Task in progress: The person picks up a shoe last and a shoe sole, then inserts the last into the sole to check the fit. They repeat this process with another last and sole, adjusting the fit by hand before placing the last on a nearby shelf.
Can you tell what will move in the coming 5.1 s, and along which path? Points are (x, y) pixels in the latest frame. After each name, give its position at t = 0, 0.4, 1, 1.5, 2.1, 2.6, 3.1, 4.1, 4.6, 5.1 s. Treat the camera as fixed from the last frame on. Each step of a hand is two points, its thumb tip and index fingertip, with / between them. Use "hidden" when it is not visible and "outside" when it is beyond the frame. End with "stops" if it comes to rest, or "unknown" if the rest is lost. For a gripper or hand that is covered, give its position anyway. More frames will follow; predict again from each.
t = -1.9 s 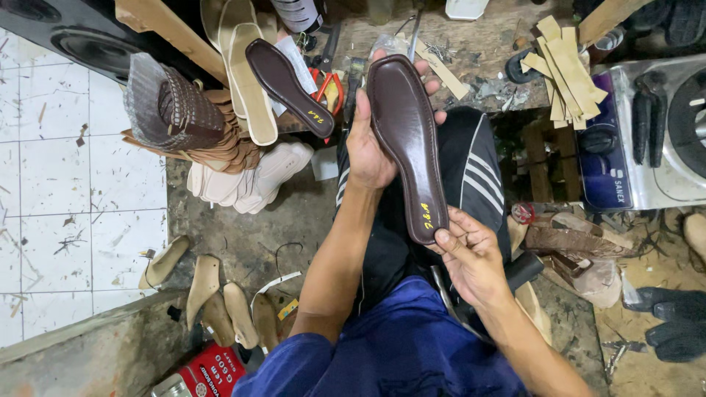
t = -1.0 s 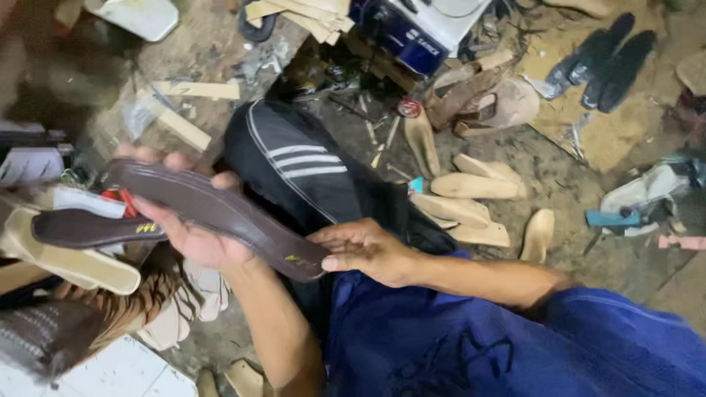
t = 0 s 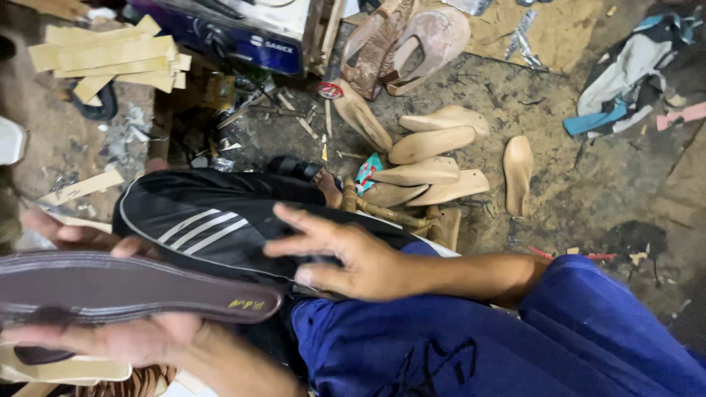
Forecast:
dark brown insole with yellow lettering: (132, 287) (257, 264) (316, 133) (147, 236) (141, 269) (143, 275) (169, 295) (191, 251) (197, 269) (123, 301)
wooden shoe last: (395, 195) (395, 195) (395, 195) (395, 195) (395, 195) (395, 195) (382, 185) (381, 76) outside (40, 317)
left hand: (13, 340)/(40, 243) (181, 281)/(192, 217) (260, 156)/(241, 112) (110, 242)/(136, 197) (84, 293)/(128, 241) (89, 302)/(129, 248) (116, 319)/(141, 265) (133, 276)/(165, 211) (108, 292)/(114, 225) (87, 344)/(77, 280)
right hand: (314, 276)/(293, 216) (396, 185)/(391, 157) (356, 185)/(335, 160) (440, 142)/(437, 132) (454, 178)/(455, 171) (433, 163)/(443, 150) (385, 190)/(370, 180) (424, 82)/(401, 24) (217, 283)/(166, 241) (222, 239)/(196, 197)

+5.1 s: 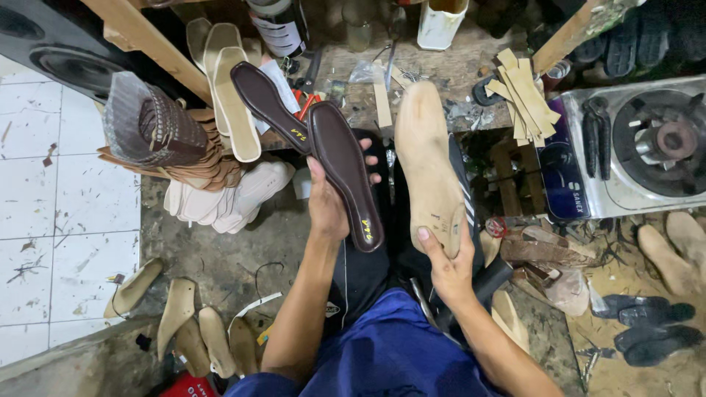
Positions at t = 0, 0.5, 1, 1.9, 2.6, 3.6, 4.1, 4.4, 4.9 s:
dark brown insole with yellow lettering: (345, 172) (362, 177) (335, 143) (331, 140) (315, 157) hidden hidden (337, 143) (353, 132)
wooden shoe last: (430, 168) (437, 181) (386, 187) (382, 184) (366, 214) (343, 177) (365, 190) (383, 202) (392, 202)
left hand: (306, 159)/(348, 133) (330, 161)/(360, 136) (334, 174)/(345, 150) (329, 168)/(365, 146) (342, 220)/(362, 168) (301, 148)/(341, 133) (346, 185)/(374, 144) (312, 175)/(384, 143) (336, 194)/(377, 140)
right hand: (423, 230)/(444, 196) (447, 227)/(426, 199) (400, 241)/(409, 204) (392, 241)/(404, 201) (380, 272)/(395, 222) (391, 240)/(395, 208) (411, 256)/(396, 221) (423, 277)/(407, 227) (434, 271)/(401, 227)

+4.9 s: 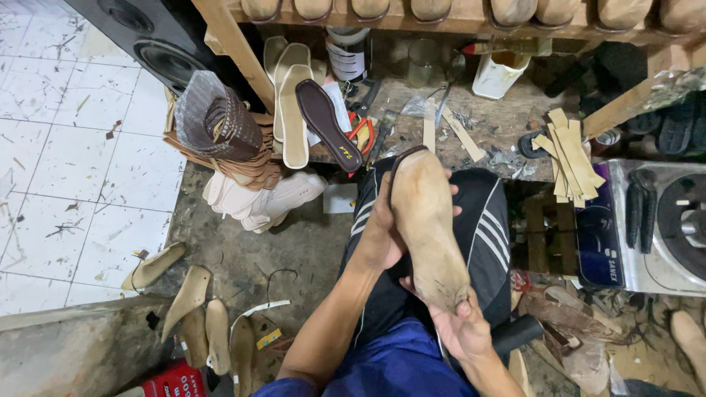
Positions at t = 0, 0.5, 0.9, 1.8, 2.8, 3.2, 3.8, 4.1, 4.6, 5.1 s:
dark brown insole with yellow lettering: (406, 157) (483, 194) (463, 196) (445, 206) (452, 204) (451, 201) (468, 198) (468, 199) (464, 200) (453, 197)
wooden shoe last: (429, 229) (490, 214) (461, 215) (442, 221) (446, 220) (448, 217) (455, 212) (457, 214) (458, 216) (441, 213)
left hand: (384, 209)/(428, 168) (477, 233)/(500, 178) (464, 199)/(486, 158) (409, 226)/(399, 188) (409, 221)/(399, 184) (414, 219)/(403, 182) (416, 221)/(404, 183) (416, 220)/(404, 184) (415, 222)/(402, 186) (412, 216)/(405, 177)
right hand: (460, 306)/(431, 257) (509, 272)/(544, 242) (477, 248)/(462, 208) (490, 237)/(465, 206) (467, 120)/(469, 116) (491, 110)/(491, 111) (414, 202)/(411, 192) (405, 195)/(403, 187) (406, 206)/(400, 194) (449, 259)/(444, 234)

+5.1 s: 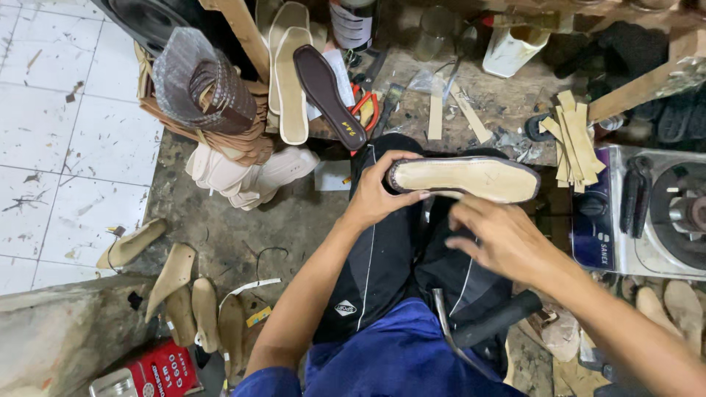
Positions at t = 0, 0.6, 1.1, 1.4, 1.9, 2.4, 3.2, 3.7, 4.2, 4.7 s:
dark brown insole with yellow lettering: (463, 179) (477, 177) (455, 182) (476, 178) (477, 178) (488, 132) (449, 141) (417, 131) (619, 156) (675, 161)
wooden shoe last: (450, 194) (446, 195) (446, 196) (441, 195) (473, 195) (488, 228) (457, 229) (429, 215) (578, 236) (628, 238)
cobbler's hammer with black handle: (496, 320) (477, 212) (483, 207) (467, 207) (481, 331) (530, 326) stops
left hand: (421, 196)/(415, 156) (423, 197)/(415, 157) (424, 198)/(413, 161) (423, 197)/(416, 160) (448, 186)/(493, 153) (514, 240)/(533, 172) (469, 214)/(488, 163) (428, 192)/(457, 165) (389, 164)/(381, 132) (397, 185)/(396, 160)
right hand: (458, 241)/(455, 216) (464, 226)/(466, 207) (458, 208)/(453, 196) (441, 204)/(441, 196) (487, 318)/(491, 315) (439, 291)/(504, 263) (430, 286)/(485, 263) (449, 311)/(440, 254) (560, 312)/(554, 283) (602, 305)/(599, 282)

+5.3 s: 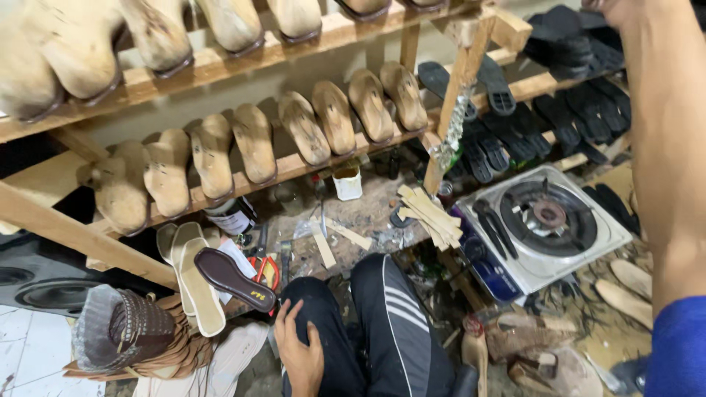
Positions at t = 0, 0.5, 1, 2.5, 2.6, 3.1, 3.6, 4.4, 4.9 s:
dark brown insole with yellow lettering: (234, 279) (234, 279) (234, 279) (243, 292) (249, 293) (297, 322) (344, 341) (371, 351) (373, 352)
left hand: (309, 325)/(299, 304) (305, 330)/(298, 308) (299, 331)/(291, 310) (222, 259)/(176, 262) (217, 256)/(179, 259) (244, 285)/(245, 277) (292, 320)/(322, 287) (338, 312)/(371, 300) (340, 313)/(375, 303)

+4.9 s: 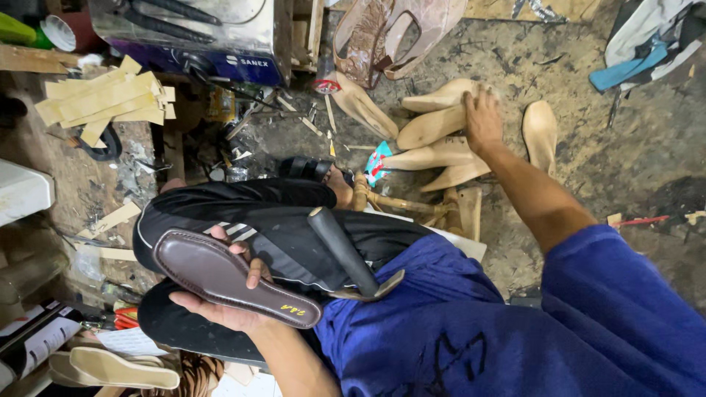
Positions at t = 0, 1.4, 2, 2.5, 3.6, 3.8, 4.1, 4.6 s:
dark brown insole with yellow lettering: (234, 280) (306, 316) (320, 313) (321, 315) (216, 315) (178, 352) outside outside
pale wooden shoe last: (470, 211) (470, 211) (473, 218) (466, 210) (448, 86) (157, 184) (76, 351) outside
left hand: (172, 297)/(186, 243) (242, 314)/(293, 260) (249, 307)/(292, 253) (251, 308)/(294, 251) (167, 310)/(175, 252) (142, 343)/(141, 276) (125, 378)/(104, 324) outside/(63, 359)
right hand: (468, 111)/(463, 81) (467, 202)/(481, 191) (459, 210)/(475, 179) (464, 177)/(466, 156) (515, 94)/(463, 50) (300, 133)/(233, 125) (216, 278)/(154, 229) (242, 324)/(192, 290)

